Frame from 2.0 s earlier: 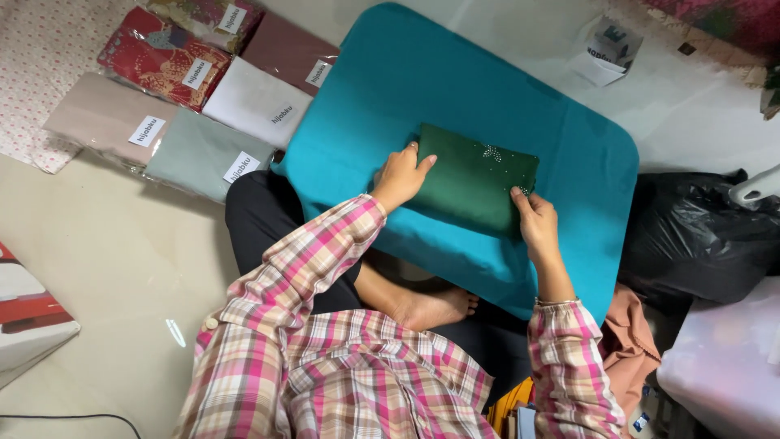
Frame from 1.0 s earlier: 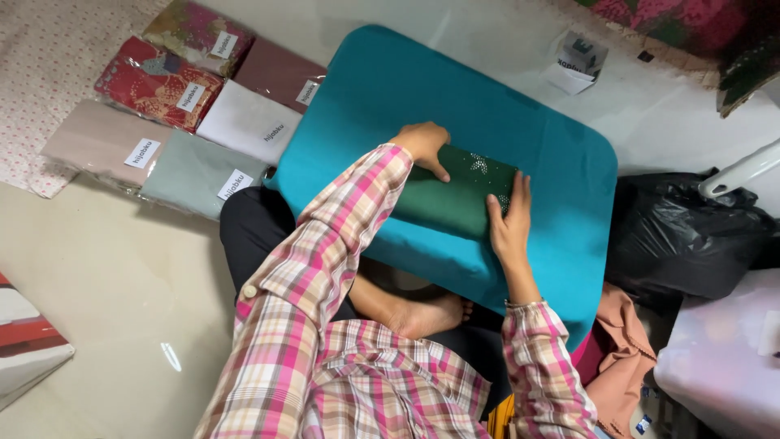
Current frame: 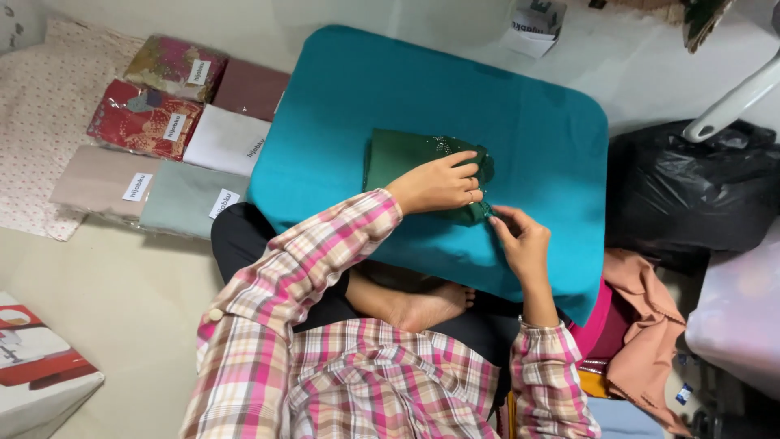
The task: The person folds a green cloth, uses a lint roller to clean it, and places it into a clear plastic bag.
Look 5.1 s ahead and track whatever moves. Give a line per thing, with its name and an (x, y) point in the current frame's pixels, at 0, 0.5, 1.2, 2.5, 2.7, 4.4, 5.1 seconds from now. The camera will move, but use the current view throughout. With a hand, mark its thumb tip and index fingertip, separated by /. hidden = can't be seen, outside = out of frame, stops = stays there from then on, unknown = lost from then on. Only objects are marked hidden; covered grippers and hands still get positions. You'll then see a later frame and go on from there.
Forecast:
green cloth with rhinestones: (422, 161) (427, 168) (419, 167) (431, 152) (433, 191) (449, 244) (451, 244)
left hand: (475, 190)/(469, 191) (473, 204)/(465, 205) (477, 201)/(481, 180) (441, 134)/(451, 124) (434, 194)/(435, 191) unknown
right hand: (493, 221)/(495, 210) (493, 206)/(495, 200) (482, 199)/(474, 191) (508, 180)/(508, 173) (506, 238)/(494, 229) (451, 261)/(465, 215) (453, 263)/(466, 217)

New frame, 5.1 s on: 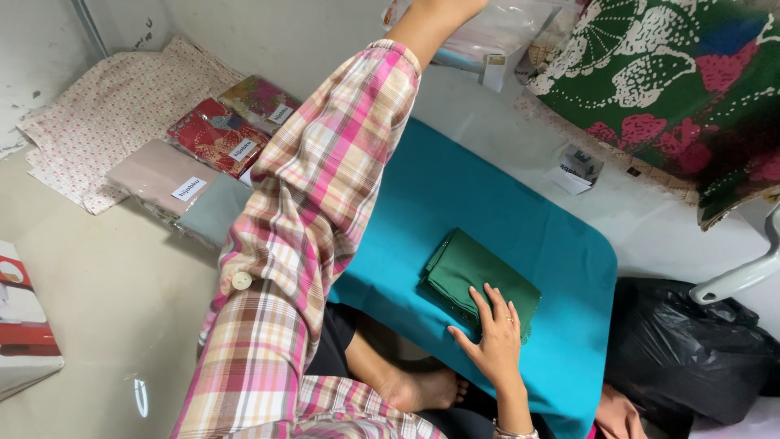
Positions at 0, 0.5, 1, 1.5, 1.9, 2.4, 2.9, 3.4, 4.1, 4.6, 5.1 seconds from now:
green cloth with rhinestones: (480, 279) (479, 276) (471, 277) (478, 267) (478, 267) (455, 248) (455, 245) (450, 251) (465, 244) (464, 250) (470, 253)
clear plastic bag: hidden (488, 91) (476, 233) (469, 221) (414, 200) (380, 196) (382, 189) stops
right hand: (450, 328)/(473, 289) (448, 327)/(472, 288) (465, 305)/(512, 268) (528, 259)/(561, 243) (471, 260)/(501, 254) (458, 309)/(460, 278) (458, 300)/(464, 276) (494, 273)/(488, 266) (462, 305)/(463, 264) (491, 306)/(490, 302) (488, 316)/(492, 312)

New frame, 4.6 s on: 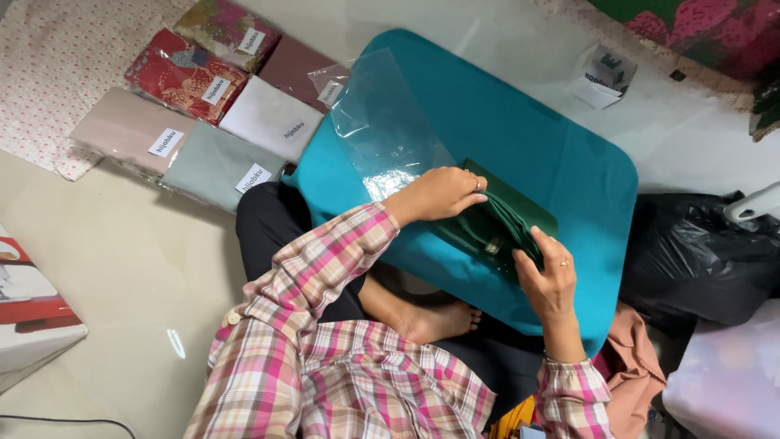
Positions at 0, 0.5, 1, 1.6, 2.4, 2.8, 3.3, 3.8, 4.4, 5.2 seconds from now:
green cloth with rhinestones: (502, 219) (508, 219) (496, 215) (492, 217) (519, 256) (529, 266) (524, 273) (531, 282) (534, 310) (537, 322)
clear plastic bag: (385, 126) (385, 126) (385, 126) (382, 138) (384, 146) (449, 142) (449, 136) (510, 164) (507, 176) (497, 193)
left hand: (484, 201)/(481, 191) (458, 233)/(467, 214) (433, 204)/(436, 192) (400, 202)/(395, 197) (428, 216)/(428, 202) (450, 144)/(452, 147) (384, 156)/(393, 155) (453, 222)/(464, 214) (479, 230)/(484, 232) (472, 249)/(470, 248)
right hand: (516, 251)/(516, 247) (512, 259)/(517, 255) (481, 260)/(483, 225) (495, 243)/(504, 222) (529, 280)/(536, 273) (534, 287)/(546, 285) (530, 307)/(538, 286) (538, 323)/(547, 300) (534, 354)/(546, 336) (535, 367)/(547, 346)

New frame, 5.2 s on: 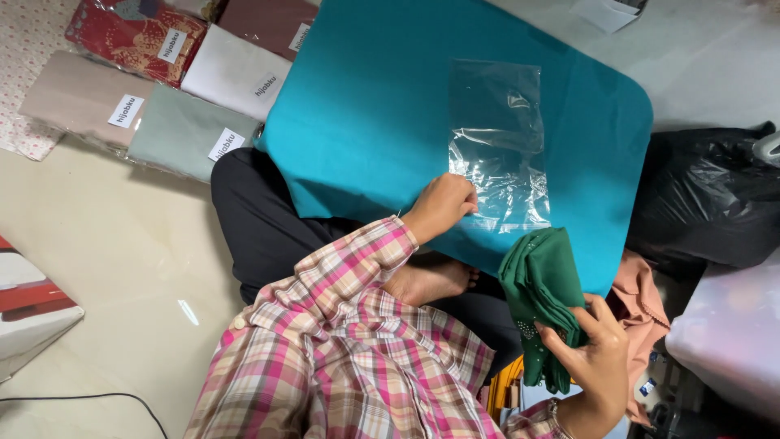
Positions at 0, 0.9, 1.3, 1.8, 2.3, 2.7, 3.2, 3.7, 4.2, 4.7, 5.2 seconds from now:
green cloth with rhinestones: (542, 299) (519, 256) (515, 255) (510, 189) (530, 194) (531, 191) (537, 185) (516, 197) (511, 217) (516, 216) (502, 213)
clear plastic bag: (497, 146) (487, 132) (490, 137) (468, 93) (459, 86) (461, 82) (465, 85) (461, 87) (464, 101) (467, 120) (469, 138)
left hand: (471, 209)/(470, 208) (468, 196)/(461, 194) (476, 195)/(471, 198) (462, 159)/(475, 144) (456, 156)/(467, 147) (469, 159)/(449, 146) (489, 141)/(478, 139) (502, 154)/(489, 141) (488, 153)/(475, 154) (490, 190)/(480, 190) (485, 208)/(486, 211)
right hand: (540, 330)/(552, 308) (518, 271)/(546, 283) (515, 272)/(544, 281) (507, 213)/(533, 208) (478, 187)/(471, 162) (482, 180)/(468, 162) (491, 175)/(485, 151) (542, 222)/(554, 220) (523, 251)/(522, 235) (529, 254)/(527, 243) (516, 249)/(526, 236)

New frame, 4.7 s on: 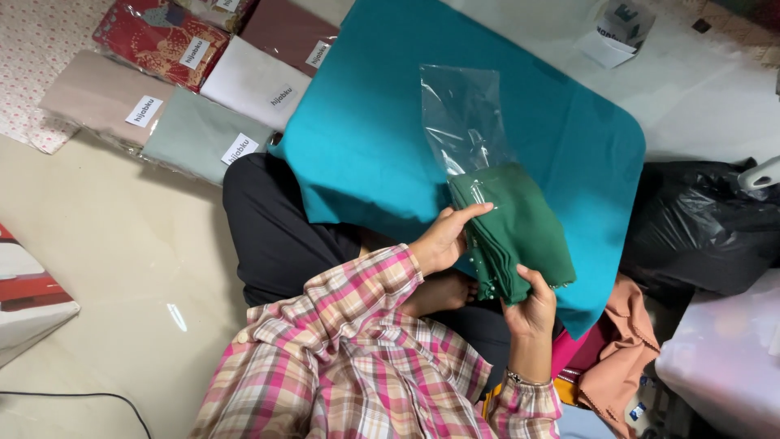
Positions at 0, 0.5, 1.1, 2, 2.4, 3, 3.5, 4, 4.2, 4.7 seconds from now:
green cloth with rhinestones: (513, 232) (500, 228) (484, 207) (459, 169) (457, 176) (461, 177) (464, 175) (468, 176) (466, 175) (461, 178)
clear plastic bag: (469, 137) (470, 154) (475, 182) (461, 175) (458, 179) (463, 183) (469, 184) (472, 191) (470, 191) (465, 192)
left hand: (489, 204)/(479, 205) (483, 222)/(484, 225) (489, 246)/(480, 245) (441, 264)/(446, 270) (442, 270)/(433, 275) (500, 233)/(499, 230) (493, 278)/(495, 242) (452, 242)/(456, 236) (450, 238)/(450, 242) (455, 240)/(469, 232)
right hand: (525, 269)/(523, 258) (513, 264)/(522, 252) (485, 254)/(502, 240) (466, 210)/(470, 209) (446, 221)/(466, 219) (496, 235)/(509, 235) (498, 244)/(517, 231) (465, 242)/(473, 226) (455, 242)/(451, 223) (507, 258)/(491, 249)

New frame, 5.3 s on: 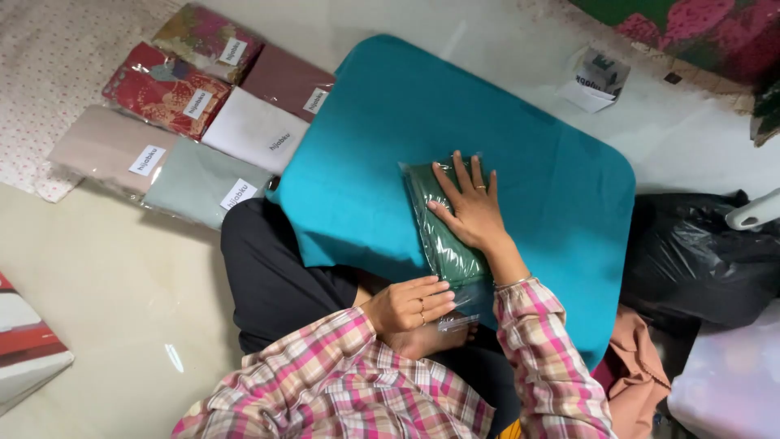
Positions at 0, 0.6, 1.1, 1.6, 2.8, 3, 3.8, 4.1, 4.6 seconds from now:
green cloth with rhinestones: (451, 222) (457, 219) (384, 195) (421, 198) (423, 198) (423, 198) (423, 198) (425, 208) (423, 209)
clear plastic bag: (453, 238) (459, 233) (413, 199) (438, 205) (439, 202) (439, 202) (435, 201) (436, 211) (438, 215)
white hijabku label card: hidden hidden hidden hidden hidden (595, 121) (516, 270) (497, 242) (465, 222)
left hand: (443, 309)/(454, 306) (443, 279)/(447, 279) (519, 158)/(531, 122) (421, 209)/(413, 169) (440, 199)/(440, 165) (443, 203)/(442, 171) (501, 249)/(500, 244) (509, 261)/(512, 257) (511, 275)/(514, 282)
right hand: (429, 204)/(434, 166) (457, 204)/(446, 171) (511, 237)/(524, 219) (519, 246)/(556, 220) (616, 86)/(616, 81) (614, 113)/(613, 109) (523, 268)/(527, 258) (505, 250)/(505, 242) (480, 252)/(483, 229)

